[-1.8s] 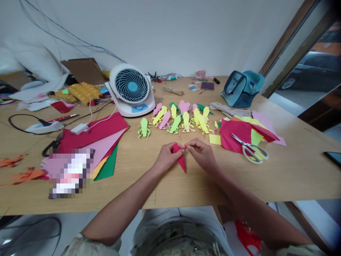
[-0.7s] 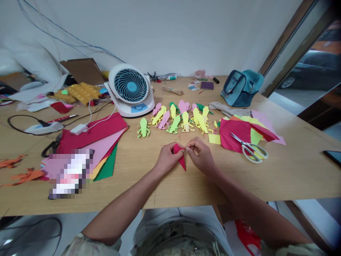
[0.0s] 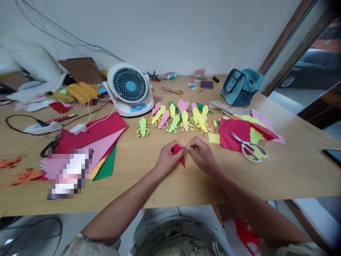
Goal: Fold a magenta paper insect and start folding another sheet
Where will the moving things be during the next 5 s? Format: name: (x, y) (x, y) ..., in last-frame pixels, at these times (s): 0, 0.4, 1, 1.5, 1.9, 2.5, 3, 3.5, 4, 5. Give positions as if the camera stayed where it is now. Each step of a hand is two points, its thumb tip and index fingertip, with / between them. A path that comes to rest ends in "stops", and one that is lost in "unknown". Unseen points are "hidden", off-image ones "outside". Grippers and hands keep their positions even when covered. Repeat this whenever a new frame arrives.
magenta paper insect: (181, 155) (181, 155) (181, 154) (185, 149) (187, 150) (186, 148) (185, 145) stops
left hand: (185, 150)/(183, 152) (185, 151)/(183, 153) (185, 150)/(178, 143) (180, 141)/(179, 140) (179, 143)/(179, 141) (181, 144)/(178, 145) (181, 146)/(179, 143) (178, 145)/(179, 144) (181, 144)/(179, 144) (181, 144)/(177, 145)
right hand: (186, 147)/(188, 150) (186, 146)/(189, 150) (183, 149)/(182, 146) (184, 148)/(185, 143) stops

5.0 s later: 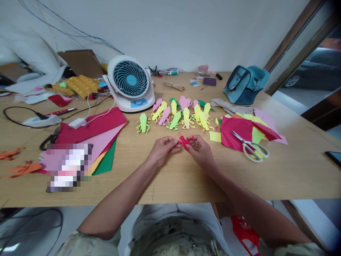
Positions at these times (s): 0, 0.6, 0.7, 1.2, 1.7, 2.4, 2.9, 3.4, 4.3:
left hand: (181, 141)/(178, 142) (183, 144)/(178, 146) (183, 144)/(177, 146) (181, 140)/(178, 146) (187, 145)/(182, 147) (184, 142)/(181, 144) (184, 143)/(179, 147) stops

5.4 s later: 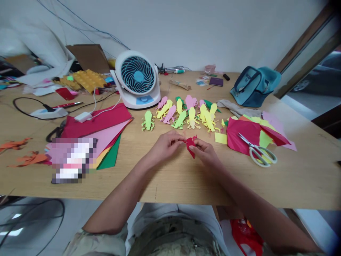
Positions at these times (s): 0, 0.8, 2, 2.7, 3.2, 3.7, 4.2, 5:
left hand: (184, 142)/(187, 143) (185, 142)/(187, 146) (187, 145)/(187, 147) (185, 145)/(187, 149) (183, 146)/(191, 144) (187, 145)/(190, 145) stops

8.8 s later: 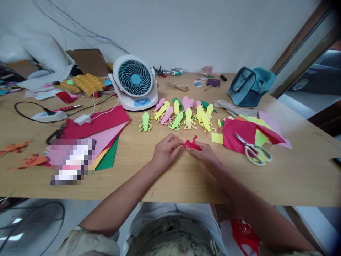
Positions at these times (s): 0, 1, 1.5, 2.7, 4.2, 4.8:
magenta paper insect: (192, 146) (193, 147) (192, 146) (189, 147) (180, 148) (180, 150)
left hand: (181, 146)/(186, 144) (185, 146)/(183, 150) (186, 146)/(182, 149) (183, 139)/(182, 144) (185, 144)/(180, 145) (187, 145)/(184, 145)
right hand: (186, 148)/(187, 151) (187, 149)/(192, 152) (185, 149)/(190, 152) (186, 145)/(186, 149) (186, 144)/(188, 145) (186, 146)/(187, 142)

